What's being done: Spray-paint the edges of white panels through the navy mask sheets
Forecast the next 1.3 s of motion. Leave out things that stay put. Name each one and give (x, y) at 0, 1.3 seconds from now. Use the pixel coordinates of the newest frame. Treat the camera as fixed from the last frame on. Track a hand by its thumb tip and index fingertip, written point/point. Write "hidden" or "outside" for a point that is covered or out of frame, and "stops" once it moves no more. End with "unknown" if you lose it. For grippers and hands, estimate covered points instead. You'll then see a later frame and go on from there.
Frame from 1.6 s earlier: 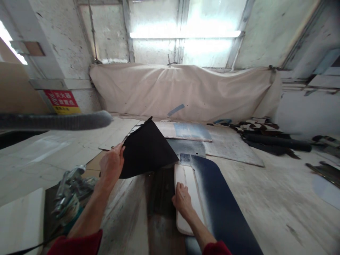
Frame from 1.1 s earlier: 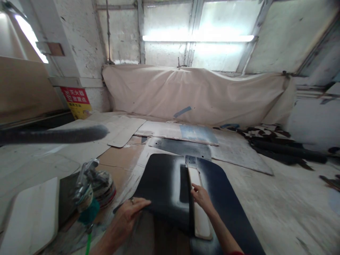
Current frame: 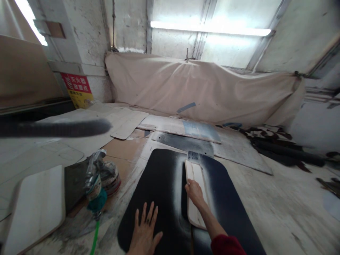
right hand: (189, 186)/(187, 187) (189, 200)/(184, 193)

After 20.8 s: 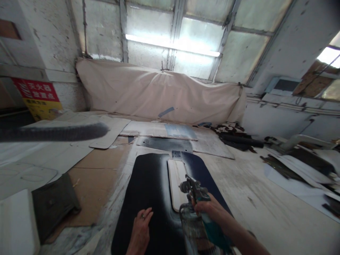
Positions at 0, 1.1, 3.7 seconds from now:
metal spray gun with teal handle: (198, 215) (206, 243) outside
left hand: (143, 226)/(153, 214) (145, 228)/(155, 216) (131, 233)/(133, 221)
right hand: (198, 209)/(194, 206) (210, 247)/(206, 239) outside

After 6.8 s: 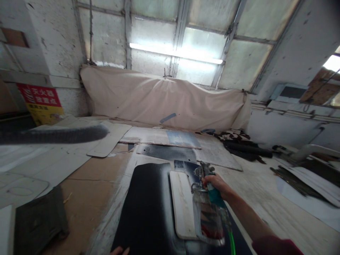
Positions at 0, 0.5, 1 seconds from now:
metal spray gun with teal handle: (208, 195) (217, 219) (217, 238)
right hand: (205, 182)/(205, 184) (217, 209)/(215, 208) (218, 224)/(215, 224)

